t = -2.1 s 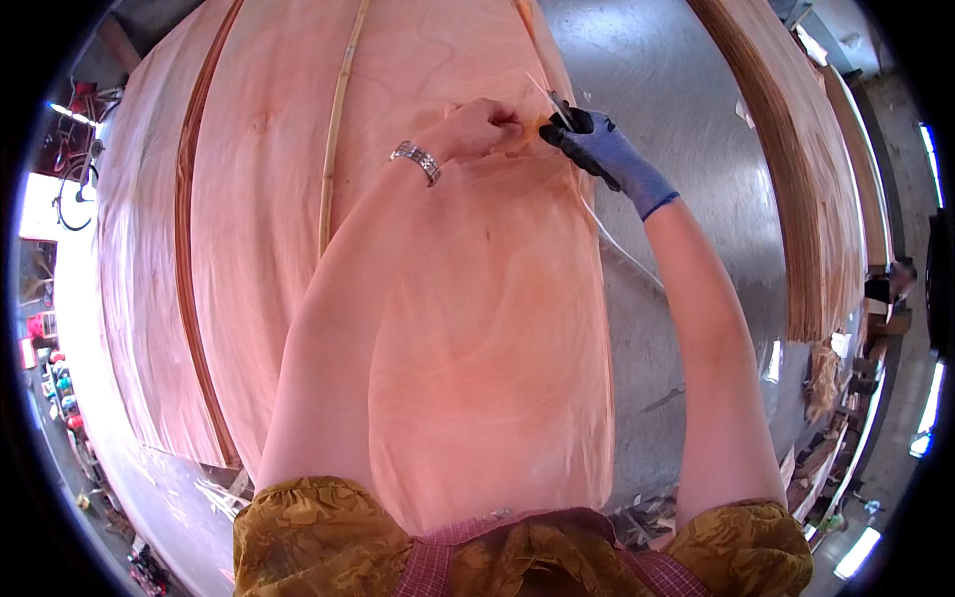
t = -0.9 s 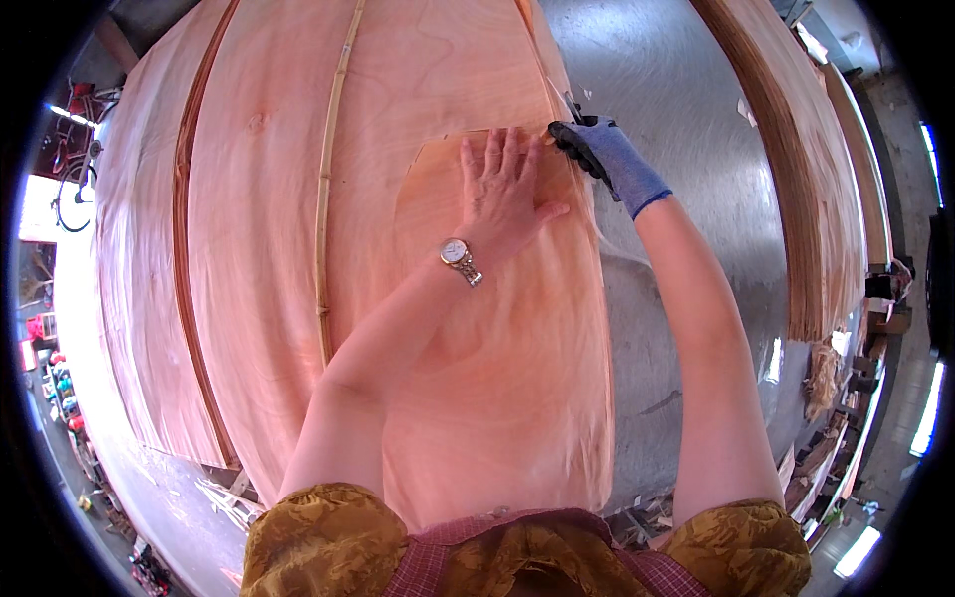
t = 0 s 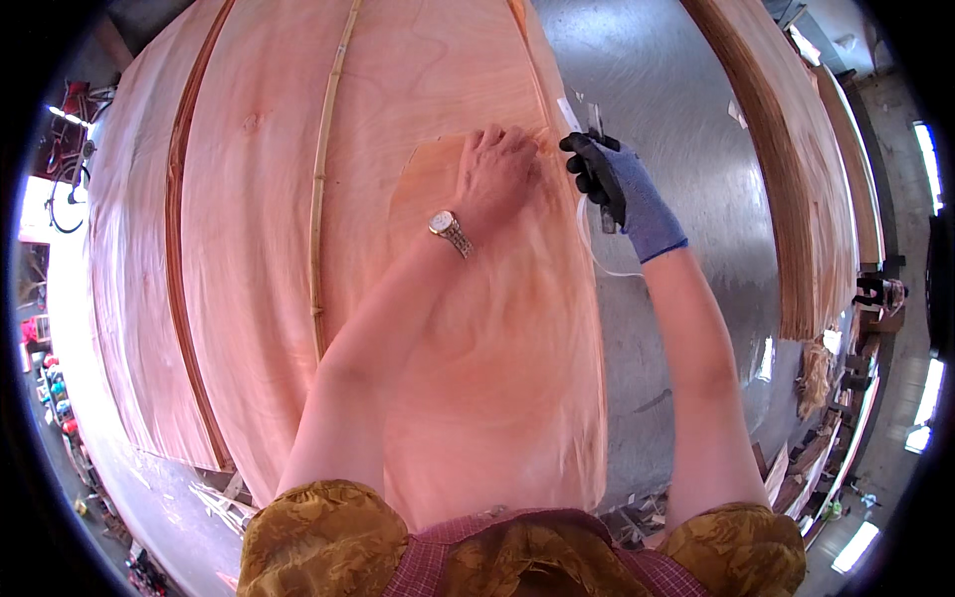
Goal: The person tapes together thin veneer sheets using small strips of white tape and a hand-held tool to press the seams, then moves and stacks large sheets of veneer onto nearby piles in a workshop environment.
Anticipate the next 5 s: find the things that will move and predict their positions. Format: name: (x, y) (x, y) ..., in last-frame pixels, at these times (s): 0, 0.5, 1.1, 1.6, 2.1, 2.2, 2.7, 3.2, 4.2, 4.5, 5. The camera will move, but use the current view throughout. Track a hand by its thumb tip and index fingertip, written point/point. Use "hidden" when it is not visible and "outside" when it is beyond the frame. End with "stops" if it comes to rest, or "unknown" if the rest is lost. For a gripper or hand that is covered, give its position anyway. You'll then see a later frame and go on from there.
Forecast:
utility knife: (601, 167) (574, 185) (589, 203) (583, 224) (582, 225) (584, 225) (627, 163) (543, 172) (582, 162) (538, 158) (516, 183)
long white tape strip: (582, 216) (545, 135) (553, 169) (554, 183) (553, 184) (556, 183) (645, 263) (503, 147) (566, 157) (485, 128) (469, 161)
left hand: (535, 169)/(532, 153) (518, 147)/(525, 142) (531, 144)/(531, 133) (543, 166)/(541, 126) (537, 196)/(548, 158) (540, 197)/(551, 160) (538, 201)/(546, 157) (495, 177)/(480, 129) (506, 216)/(509, 168) (465, 201)/(448, 146) (445, 164)/(443, 143)
right hand: (576, 139)/(566, 147) (549, 149)/(540, 167) (566, 169)/(558, 185) (561, 193)/(556, 207) (561, 193)/(555, 208) (563, 194)/(556, 208) (616, 173)/(625, 174) (512, 150)/(509, 165) (573, 170)/(580, 167) (505, 139)/(502, 149) (481, 166)/(490, 180)

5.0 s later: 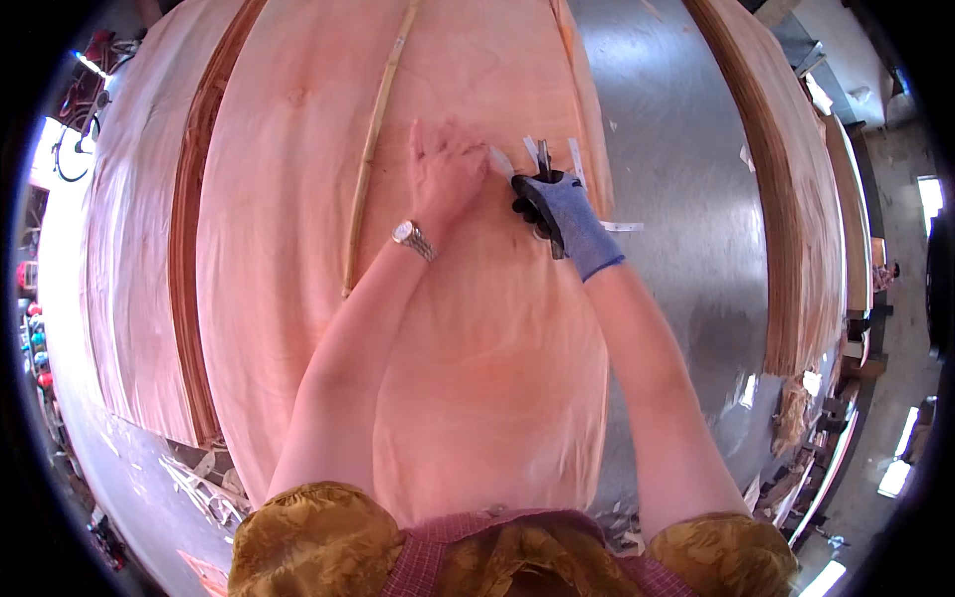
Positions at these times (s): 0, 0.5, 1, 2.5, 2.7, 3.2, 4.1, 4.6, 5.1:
utility knife: (549, 197) (555, 204) (552, 201) (522, 208) (529, 220) (597, 207) (613, 186) (492, 455) (534, 461)
long white tape strip: (509, 170) (521, 180) (516, 178) (492, 189) (497, 196) (562, 240) (609, 244) (450, 465) outside
left hand: (485, 169)/(486, 150) (505, 178)/(494, 167) (489, 150)/(480, 132) (471, 203)/(478, 166) (474, 202)/(479, 165) (515, 184)/(528, 138) (553, 213)/(571, 187) (558, 247)/(571, 208) (358, 493)/(331, 479)
right hand: (520, 176)/(525, 190) (530, 184)/(529, 199) (522, 179)/(525, 193) (501, 199)/(502, 211) (506, 208)/(506, 219) (574, 180)/(570, 192) (610, 198)/(619, 199) (481, 473)/(497, 443) (519, 469)/(572, 440)

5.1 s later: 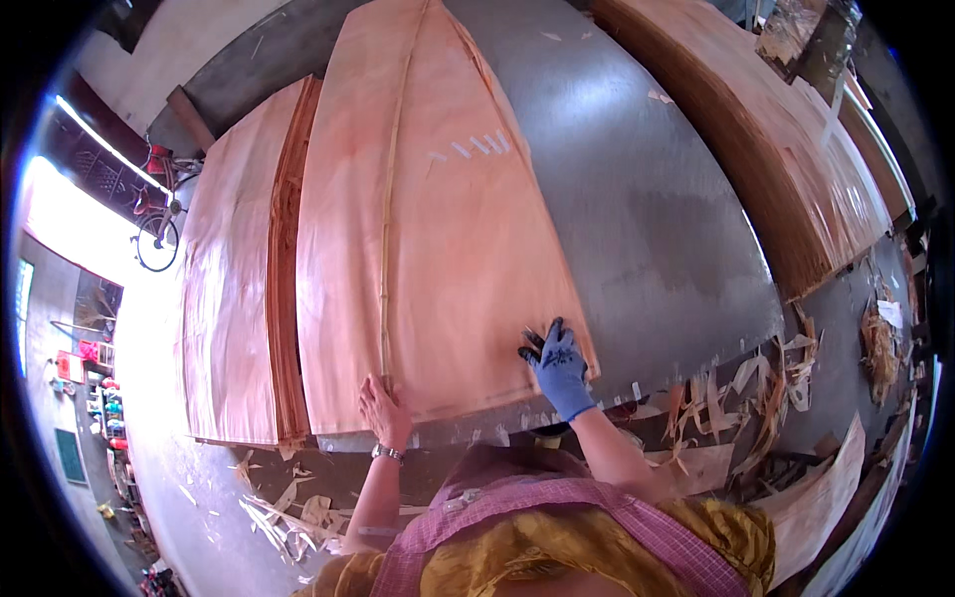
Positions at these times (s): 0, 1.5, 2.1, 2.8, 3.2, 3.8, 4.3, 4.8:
utility knife: (534, 342) (292, 341) (297, 356) (313, 393) (389, 287) (673, 255) (729, 340) (694, 316)
long white tape strip: (378, 530) (332, 533) (337, 532) (334, 549) (332, 560) hidden hidden (417, 539)
long bamboo stick: (388, 201) (458, 296) (471, 395) (453, 417) (646, 305) (705, 303) (711, 361) (684, 349)
large veneer sheet: (430, 224) (407, 227) (384, 227) (343, 253) (365, 242) (423, 229) (466, 233) (450, 212)
left hand: (395, 386)/(375, 367) (405, 423)/(397, 405) (395, 410)/(404, 415) (301, 430)/(319, 431) (304, 433)/(340, 412) (347, 457)/(361, 439) (382, 483)/(392, 485) (360, 414)/(370, 419)
right hand: (524, 352)/(562, 318) (288, 355)/(297, 334) (291, 367)/(306, 350) (297, 388)/(313, 403) (372, 299)/(396, 314) (654, 267)/(655, 271) (708, 345)/(707, 342) (673, 315)/(677, 319)

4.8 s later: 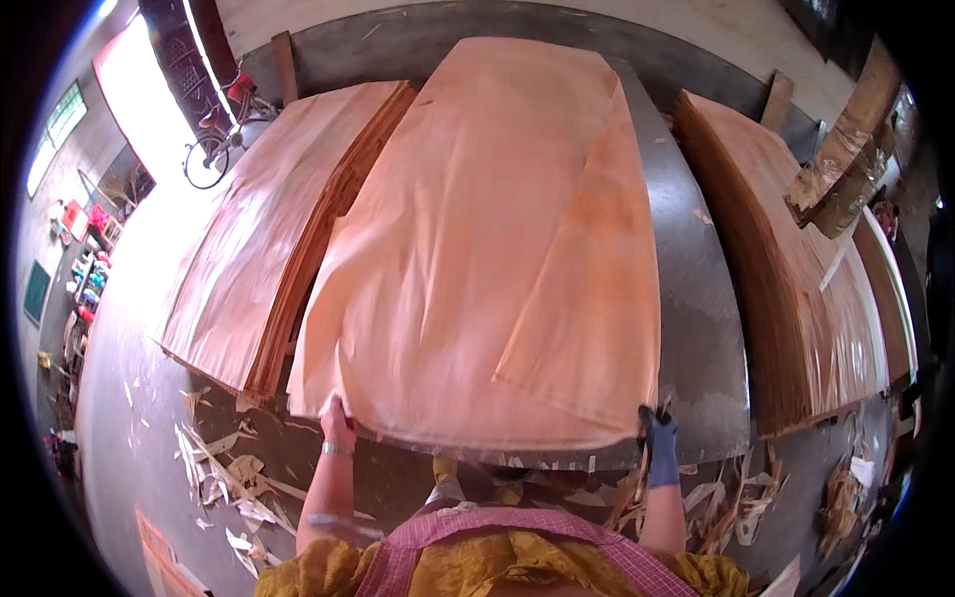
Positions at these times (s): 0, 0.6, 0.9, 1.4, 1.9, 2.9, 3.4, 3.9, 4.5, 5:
utility knife: (662, 412) (643, 424) (638, 427) (649, 414) (660, 445) (704, 503) (621, 459) (527, 444) (559, 587) outside
long white tape strip: (339, 522) (318, 491) (323, 474) (322, 495) (336, 486) (302, 493) (327, 489) (393, 484) (509, 460) hidden
long bamboo stick: (646, 448) (626, 447) (618, 451) (630, 442) (638, 457) (713, 405) (604, 371) (508, 261) (509, 232) (509, 232)
large veneer sheet: (485, 254) (495, 243) (507, 241) (505, 245) (532, 253) (585, 293) (578, 293) (584, 299) stops
left hand: (336, 392)/(343, 400) (335, 374)/(339, 373) (325, 359)/(330, 365) (343, 371)/(347, 377) (342, 377)/(348, 385) (345, 378)/(355, 385) (360, 383)/(365, 392) (396, 375)/(394, 383) (639, 453)/(653, 430) (680, 446)/(690, 423)
right hand: (644, 406)/(647, 411) (636, 418)/(634, 430) (628, 417)/(625, 432) (649, 410)/(649, 424) (646, 434)/(645, 444) (699, 499)/(706, 505) (615, 459)/(621, 456) (519, 447)/(527, 439) (560, 583)/(552, 586) outside

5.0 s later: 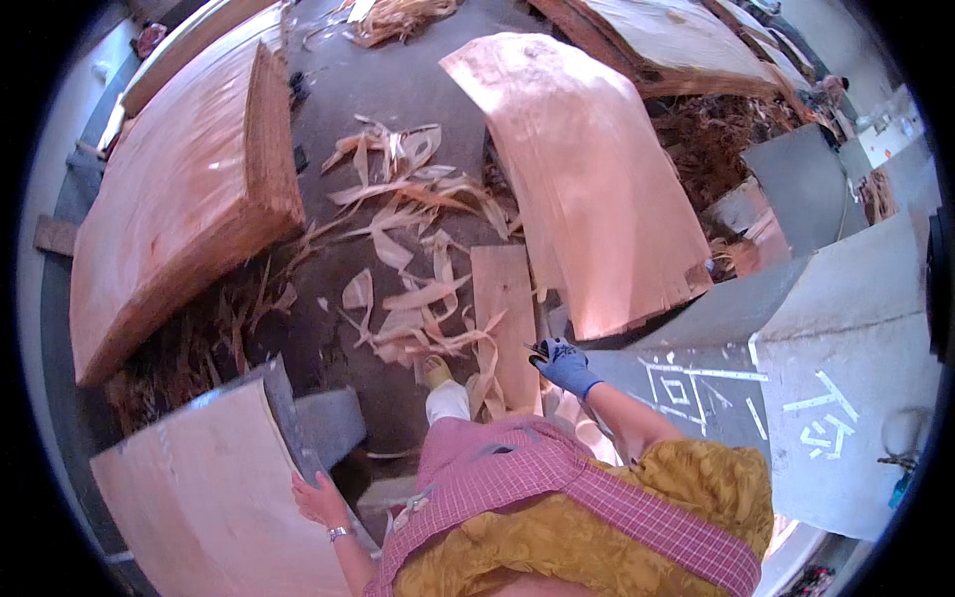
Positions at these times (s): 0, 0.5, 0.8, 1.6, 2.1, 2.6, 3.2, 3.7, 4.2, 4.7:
utility knife: (537, 352) (557, 222) (567, 226) (651, 252) (545, 95) (329, 68) (134, 193) (80, 387) (92, 494) (124, 491)
long white tape strip: hidden hidden hidden (484, 137) (303, 171) (227, 319) (131, 384) (144, 455) (133, 425) (154, 441)
long narrow veneer strip with knot: (560, 194) (560, 194) (547, 158) (565, 134) (421, 103) (231, 180) (114, 346) (112, 457) (156, 526) (171, 536)
left hand: (318, 473)/(293, 469) (320, 236)/(310, 219) (387, 176)/(384, 164) (541, 83)/(540, 91) (314, 73)/(324, 70) (140, 264)/(147, 257) (83, 414)/(90, 409) (136, 547)/(145, 547) (169, 537)/(170, 534) (175, 521)/(174, 518)
right hand: (528, 359)/(543, 347) (544, 225)/(580, 209) (562, 229)/(584, 219) (632, 246)/(640, 243) (539, 106)/(543, 112) (335, 77)/(335, 77) (139, 194)/(137, 193) (81, 386)/(79, 387) (89, 489)/(89, 494) (128, 495)/(127, 509)

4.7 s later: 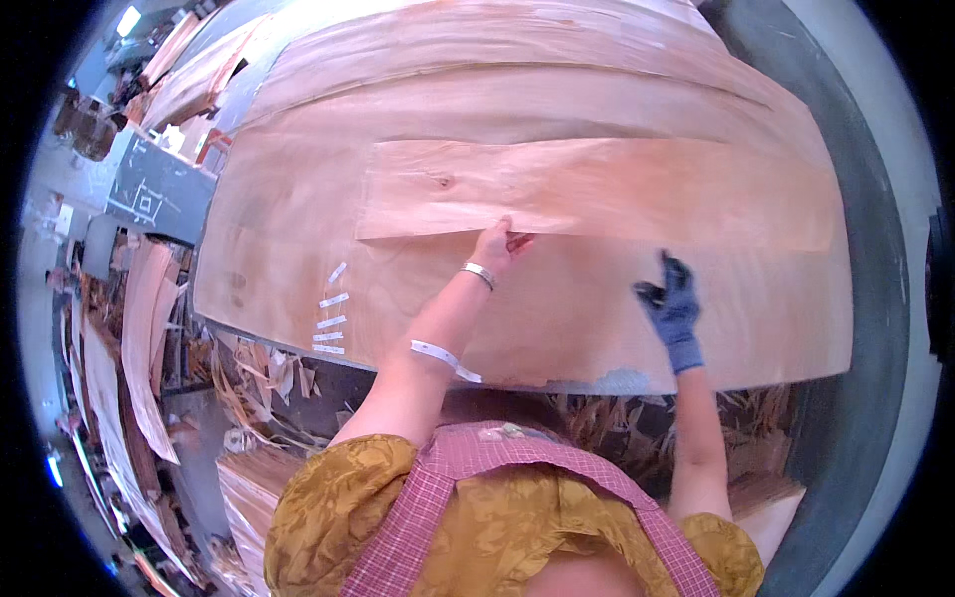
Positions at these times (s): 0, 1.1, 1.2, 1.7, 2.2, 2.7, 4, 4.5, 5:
utility knife: (651, 294) (573, 255) (565, 247) (408, 170) (433, 191) (449, 153) (505, 188) (507, 183) (491, 302)
long white tape strip: (443, 357) (340, 378) (337, 378) (331, 350) (371, 320) (370, 318) (352, 307) (349, 305) (345, 283)
long narrow veneer strip with knot: (582, 191) (510, 204) (509, 202) (507, 209) (507, 209) (507, 209) (507, 209) (505, 218) (503, 275)
left hand: (506, 216)/(516, 221) (364, 217)/(366, 227) (363, 218)/(365, 227) (371, 189)/(363, 180) (411, 174)/(388, 161) (416, 175)/(383, 155) (410, 183)/(403, 138) (407, 175)/(414, 172) (433, 184)/(427, 163)
right hand: (645, 285)/(666, 252) (566, 266)/(574, 238) (555, 257)/(565, 230) (415, 181)/(423, 173) (450, 195)/(451, 190) (459, 153)/(460, 152) (523, 189)/(513, 167) (526, 187)/(521, 172) (504, 286)/(501, 272)

